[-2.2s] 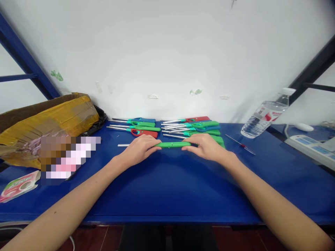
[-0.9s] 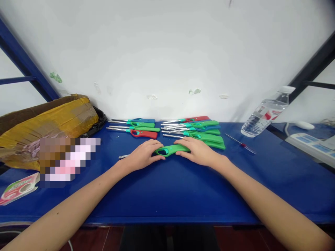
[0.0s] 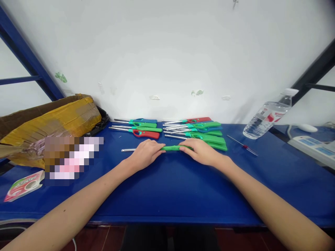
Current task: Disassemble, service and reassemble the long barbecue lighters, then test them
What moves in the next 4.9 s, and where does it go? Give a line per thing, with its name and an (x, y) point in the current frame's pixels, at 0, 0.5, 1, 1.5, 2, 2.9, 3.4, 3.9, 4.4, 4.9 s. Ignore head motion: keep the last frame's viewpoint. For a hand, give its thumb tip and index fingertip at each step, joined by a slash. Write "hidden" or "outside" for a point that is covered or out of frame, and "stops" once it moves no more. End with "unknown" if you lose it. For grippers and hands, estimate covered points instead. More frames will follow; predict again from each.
green long barbecue lighter: (166, 149) (168, 150) (167, 152) (172, 147) (172, 152) (174, 155) (174, 154) (177, 153) (178, 152) (178, 150)
left hand: (164, 151)/(165, 146) (168, 154)/(168, 148) (166, 154)/(161, 155) (162, 153)/(159, 150) (163, 155)/(159, 155) (166, 158)/(162, 155) (166, 157)/(162, 155) (164, 154)/(160, 155) (167, 155)/(161, 158) (161, 149)/(158, 150)
right hand: (181, 149)/(177, 148) (176, 152)/(173, 149) (173, 156)/(169, 150) (178, 149)/(174, 146) (174, 156)/(169, 150) (172, 158)/(171, 154) (172, 157)/(171, 153) (173, 155)/(172, 152) (173, 155)/(174, 156) (181, 150)/(179, 145)

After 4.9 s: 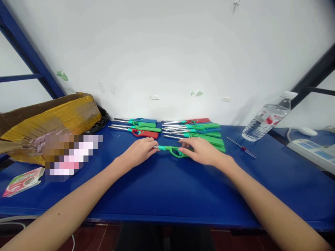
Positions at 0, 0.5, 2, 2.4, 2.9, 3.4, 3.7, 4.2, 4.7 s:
green long barbecue lighter: (176, 150) (174, 148) (169, 148) (167, 151) (168, 151) stops
left hand: (159, 148)/(157, 149) (158, 145)/(158, 145) (164, 153)/(164, 149) (166, 156)/(164, 153) (166, 156)/(165, 152) (166, 158)/(162, 151) (163, 156)/(163, 155) (162, 156)/(163, 153) (161, 154)/(162, 155)
right hand: (179, 150)/(178, 145) (179, 155)/(182, 158) (179, 152)/(176, 146) (177, 154)/(174, 150) (174, 153)/(173, 153) (175, 153)/(172, 151) (176, 153)/(174, 155) (174, 160)/(168, 151) (174, 157)/(169, 151)

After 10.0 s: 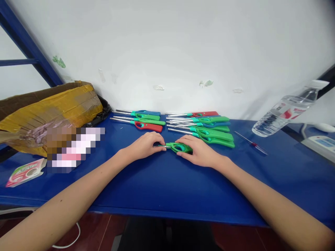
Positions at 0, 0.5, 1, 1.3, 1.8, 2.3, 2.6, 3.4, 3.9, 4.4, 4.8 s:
green long barbecue lighter: (176, 147) (176, 147) (177, 147) (176, 148) (176, 148) (175, 147) (173, 141) (169, 140) (166, 142) (164, 144) (165, 138)
left hand: (165, 150)/(164, 148) (165, 150)/(164, 148) (165, 150)/(165, 148) (165, 150)/(165, 149) (166, 150)/(170, 147) (172, 151)/(174, 149) (171, 146)/(173, 142) (169, 144)/(168, 140) (170, 145)/(169, 142) (172, 148)/(172, 141) (170, 147)/(172, 132)
right hand: (177, 154)/(174, 145) (178, 154)/(173, 145) (178, 155)/(174, 145) (178, 155)/(172, 146) (177, 153)/(173, 148) (177, 152)/(174, 146) (185, 145)/(184, 139) (188, 144)/(187, 137) (185, 147)/(183, 137) (182, 148)/(179, 140) (185, 138)/(183, 135)

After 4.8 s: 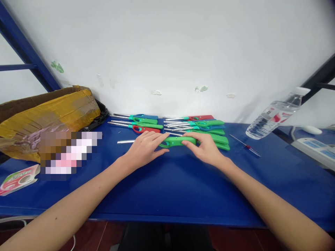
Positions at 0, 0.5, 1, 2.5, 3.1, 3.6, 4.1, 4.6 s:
green long barbecue lighter: (163, 142) (163, 148) (162, 149) (172, 146) (173, 141) (170, 144) stops
left hand: (169, 151)/(170, 136) (166, 151)/(170, 147) (169, 151)/(169, 153) (172, 151)/(167, 148) (171, 149)/(170, 139) (170, 146)/(171, 143) stops
right hand: (183, 142)/(181, 139) (181, 145)/(178, 143) (180, 151)/(177, 147) (180, 146)/(177, 145) (178, 149)/(179, 143) (178, 151)/(175, 142) (179, 148)/(176, 140) (180, 148)/(177, 142)

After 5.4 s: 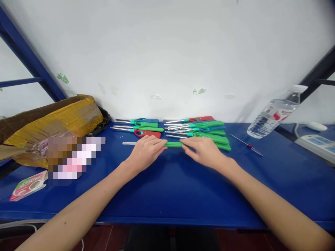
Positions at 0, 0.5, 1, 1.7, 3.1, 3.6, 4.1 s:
left hand: (167, 147)/(167, 143) (168, 148)/(169, 144) (171, 149)/(172, 145) (167, 146)/(169, 141) (161, 140)/(165, 133) (163, 144)/(167, 139) (162, 143)/(163, 132)
right hand: (184, 147)/(180, 145) (187, 151)/(186, 153) (179, 150)/(178, 149) (186, 145)/(182, 140) (187, 136)/(186, 143) (187, 136)/(184, 136) (186, 143)/(182, 137)

